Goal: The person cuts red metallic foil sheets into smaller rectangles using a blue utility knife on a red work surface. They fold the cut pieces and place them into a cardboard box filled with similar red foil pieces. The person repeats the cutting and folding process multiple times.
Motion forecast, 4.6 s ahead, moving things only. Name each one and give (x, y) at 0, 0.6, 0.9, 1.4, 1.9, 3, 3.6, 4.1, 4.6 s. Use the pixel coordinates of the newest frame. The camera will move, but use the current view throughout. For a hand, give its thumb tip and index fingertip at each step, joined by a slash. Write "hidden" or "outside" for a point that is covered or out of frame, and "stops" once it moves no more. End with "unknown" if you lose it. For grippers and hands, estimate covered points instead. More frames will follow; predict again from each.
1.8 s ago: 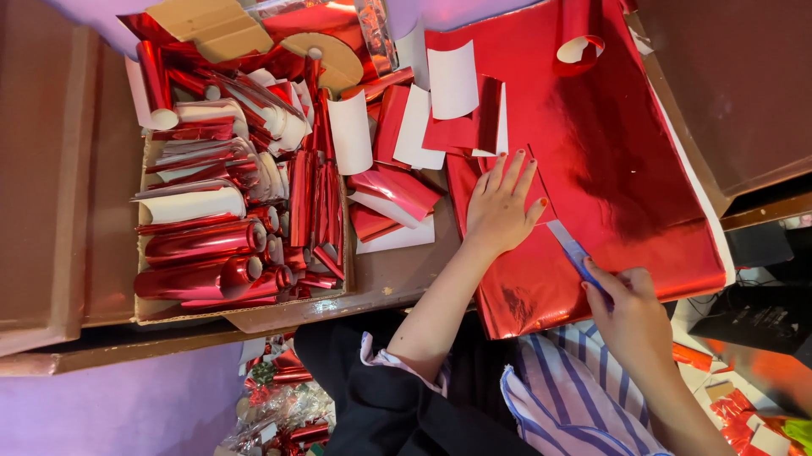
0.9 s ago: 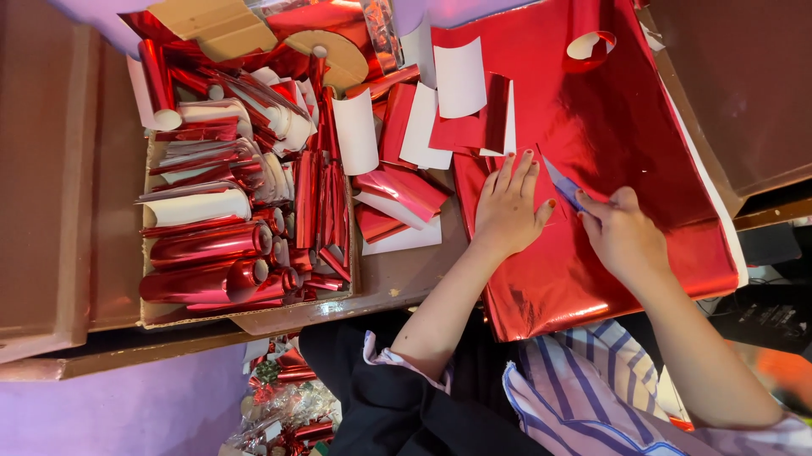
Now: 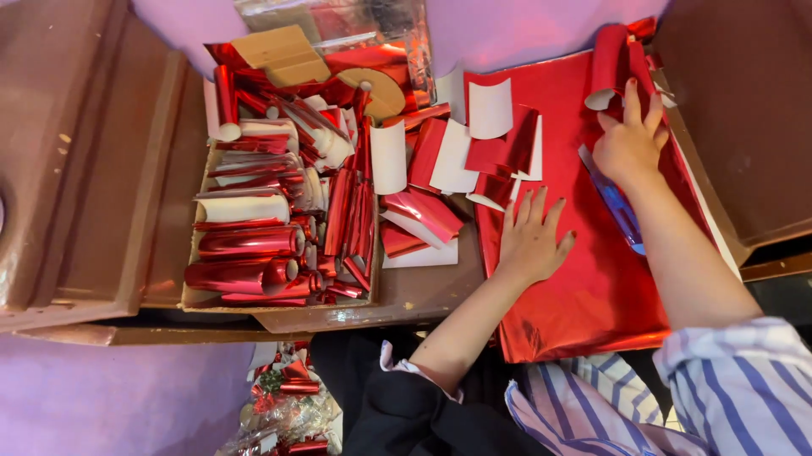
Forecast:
curled red foil sheet: (609, 68) (627, 81) (588, 185) (558, 192) (545, 199) (551, 210) (532, 201) (566, 223) (578, 218)
curled red foil sheet: hidden hidden hidden hidden (591, 175) (650, 180) stops
left hand: (572, 230)/(561, 198) (571, 223)/(552, 191) (558, 215)/(545, 182) (570, 226)/(547, 190) (527, 215)/(510, 178) (528, 218)/(510, 184) (534, 208)/(535, 188) (565, 227)/(545, 180) (562, 218)/(552, 191)
right hand: (606, 142)/(592, 120) (639, 166)/(649, 113) (624, 231)/(633, 224) (569, 228)/(570, 232) (580, 220)/(654, 197) (571, 222)/(569, 207) (572, 238)/(554, 206) (572, 228)/(587, 208) (583, 221)/(594, 211)

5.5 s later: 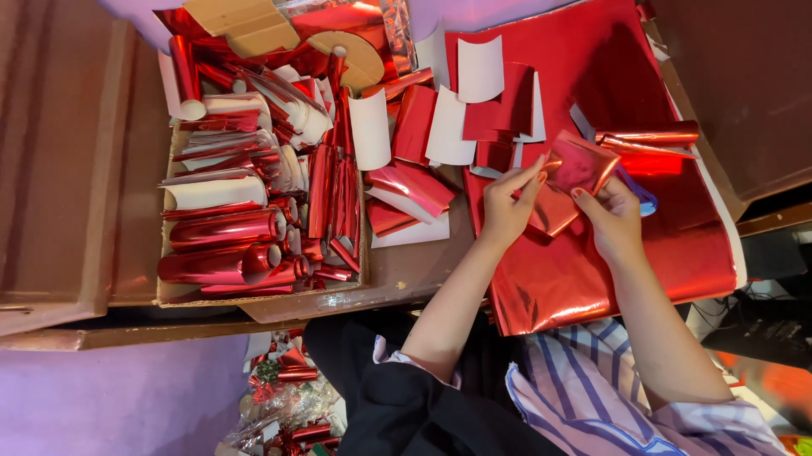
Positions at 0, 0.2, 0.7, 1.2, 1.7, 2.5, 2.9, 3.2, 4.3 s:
blue utility knife: (624, 176) (624, 176) (624, 176) (624, 176) (624, 176) (624, 176) (606, 148) (615, 172) (598, 255)
curled red foil sheet: (571, 181) (558, 180) (555, 187) (549, 184) (554, 186) (560, 191) (545, 186) (541, 181) (544, 171)
left hand: (544, 178)/(548, 160) (528, 175)/(532, 157) (532, 185)/(536, 168) (530, 194)/(536, 181) (528, 202)/(540, 182) (542, 198)/(556, 186) (552, 194)/(552, 166) (550, 196)/(540, 161) (555, 191)/(560, 163)
right hand: (566, 186)/(576, 186) (569, 190)/(576, 198) (572, 209)/(570, 204) (574, 213)/(580, 199) (571, 212)/(577, 210) (559, 231)/(586, 203) (603, 189)/(609, 178) (617, 202)/(629, 188) (610, 294)/(615, 255)

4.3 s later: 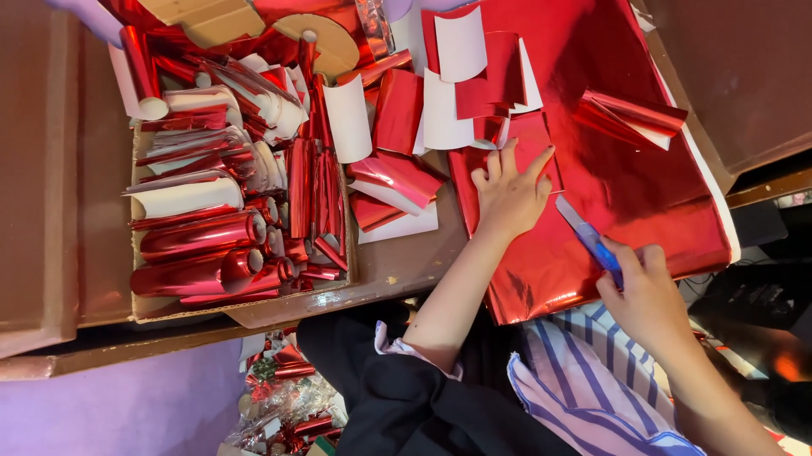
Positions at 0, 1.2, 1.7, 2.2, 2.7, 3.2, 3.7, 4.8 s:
blue utility knife: (594, 242) (589, 236) (590, 227) (576, 177) (569, 129) (605, 165) stops
curled red foil sheet: (533, 155) (534, 154) (533, 151) (531, 152) (534, 149) (487, 162) stops
curled red foil sheet: (633, 118) (633, 118) (633, 118) (633, 118) (633, 118) (634, 106) (561, 168) (591, 136)
left hand: (545, 175)/(549, 146) (547, 183)/(544, 161) (548, 181)/(543, 145) (548, 180)/(544, 143) (570, 192)/(555, 148) (529, 173)/(503, 138) (552, 180)/(536, 135) (528, 174)/(534, 128)
right hand: (606, 278)/(609, 238) (598, 264)/(598, 225) (603, 251)/(592, 219) (601, 206)/(584, 179) (585, 157)/(574, 131) (631, 123)/(625, 118) (583, 165)/(584, 169) (583, 178)/(572, 154)

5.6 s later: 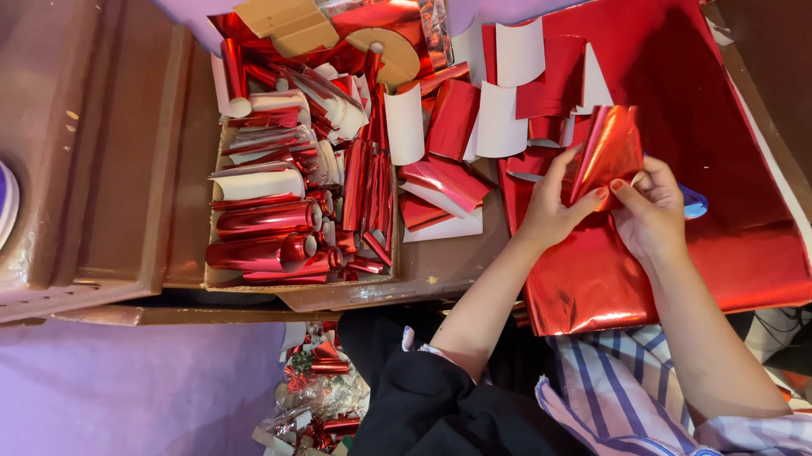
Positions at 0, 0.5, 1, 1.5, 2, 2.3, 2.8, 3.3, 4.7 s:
curled red foil sheet: (609, 158) (609, 163) (611, 178) (611, 193) (606, 188) (594, 181) (594, 187) (595, 192) (586, 165)
left hand: (602, 191)/(585, 145) (599, 178)/(586, 151) (601, 183)/(595, 163) (596, 181)/(585, 193) (595, 176)/(575, 188) (584, 169)/(578, 174) (580, 169)/(577, 176) (592, 178)/(585, 171) (557, 164)/(556, 172)
right hand: (618, 184)/(629, 157) (611, 188)/(612, 166) (621, 175)/(623, 178) (626, 175)/(625, 172) (619, 183)/(620, 168) (620, 181)/(622, 179) (620, 188)/(629, 190) (626, 195)/(632, 189) (640, 188)/(634, 154)

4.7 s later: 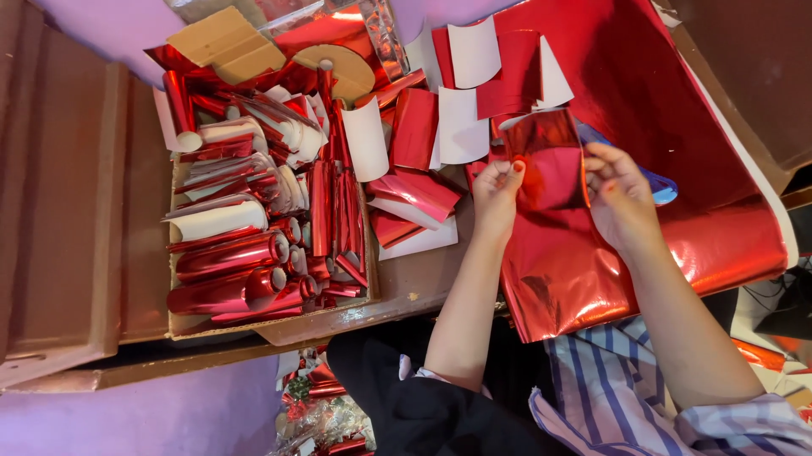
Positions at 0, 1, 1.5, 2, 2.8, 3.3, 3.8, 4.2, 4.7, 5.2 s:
blue utility knife: (631, 168) (631, 168) (631, 168) (631, 168) (631, 168) (602, 150) (639, 184) (625, 242) (624, 243) (616, 228)
curled red foil sheet: (548, 161) (576, 158) (555, 145) (563, 148) (608, 155) (578, 190) (562, 175) (559, 163) stops
left hand: (521, 162)/(521, 171) (562, 179)/(558, 191) (548, 170)/(544, 178) (519, 159)/(521, 166) (563, 187)/(557, 174) (578, 196)/(584, 179) (561, 190)/(572, 163) (565, 183)/(573, 149) (581, 187)/(581, 153) (580, 188)/(565, 148)
right hand: (604, 180)/(594, 145) (558, 189)/(589, 151) (562, 184)/(572, 167) (562, 187)/(567, 184) (662, 124)/(649, 122) (616, 159)/(617, 144) (638, 197)/(647, 157) (636, 277)/(642, 234) (643, 285)/(641, 245) (629, 256)/(630, 231)

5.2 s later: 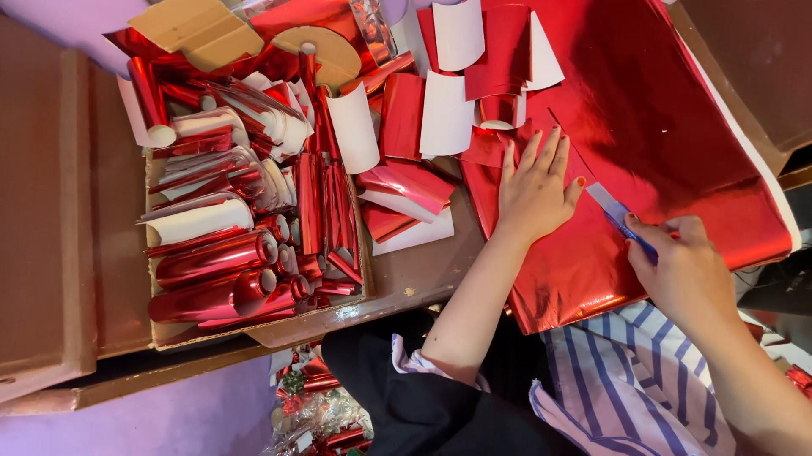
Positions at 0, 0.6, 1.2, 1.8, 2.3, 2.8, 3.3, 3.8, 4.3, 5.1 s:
blue utility knife: (627, 223) (626, 212) (620, 190) (595, 150) (595, 93) (609, 84) (623, 114) stops
curled red foil sheet: (561, 155) (559, 151) (558, 151) (559, 152) (550, 146) (507, 155) (496, 150) (450, 142) hidden hidden
curved white-backed foil rectangle: (458, 34) (458, 34) (458, 34) (458, 34) (458, 34) (458, 34) (458, 34) (418, 46) (467, 71) (458, 121)
red foil rectangle with white flap: (509, 53) (509, 53) (509, 53) (509, 53) (509, 53) (509, 53) (509, 53) (405, 83) (404, 96) (404, 96)
white-backed foil rectangle: (447, 114) (447, 114) (447, 114) (447, 114) (447, 114) (438, 114) (435, 117) (392, 142) hidden hidden
curved red foil rectangle: (402, 117) (402, 117) (402, 117) (402, 117) (402, 117) (401, 115) (398, 118) (367, 123) hidden hidden
left hand: (581, 178)/(565, 136) (578, 173)/(554, 129) (578, 175)/(554, 132) (577, 177)/(553, 133) (581, 178)/(580, 154) (512, 176)/(529, 138) (514, 177)/(506, 144) (469, 164)/(457, 138) (496, 202)/(464, 175) (436, 183)/(433, 160)
right hand: (631, 247)/(632, 221) (644, 242)/(637, 215) (632, 210)/(623, 189) (606, 171)/(598, 152) (600, 124)/(604, 90) (624, 117)/(617, 76) (537, 106)/(552, 75) (430, 120)/(427, 91) (493, 89)/(476, 84) (445, 168)/(472, 112)

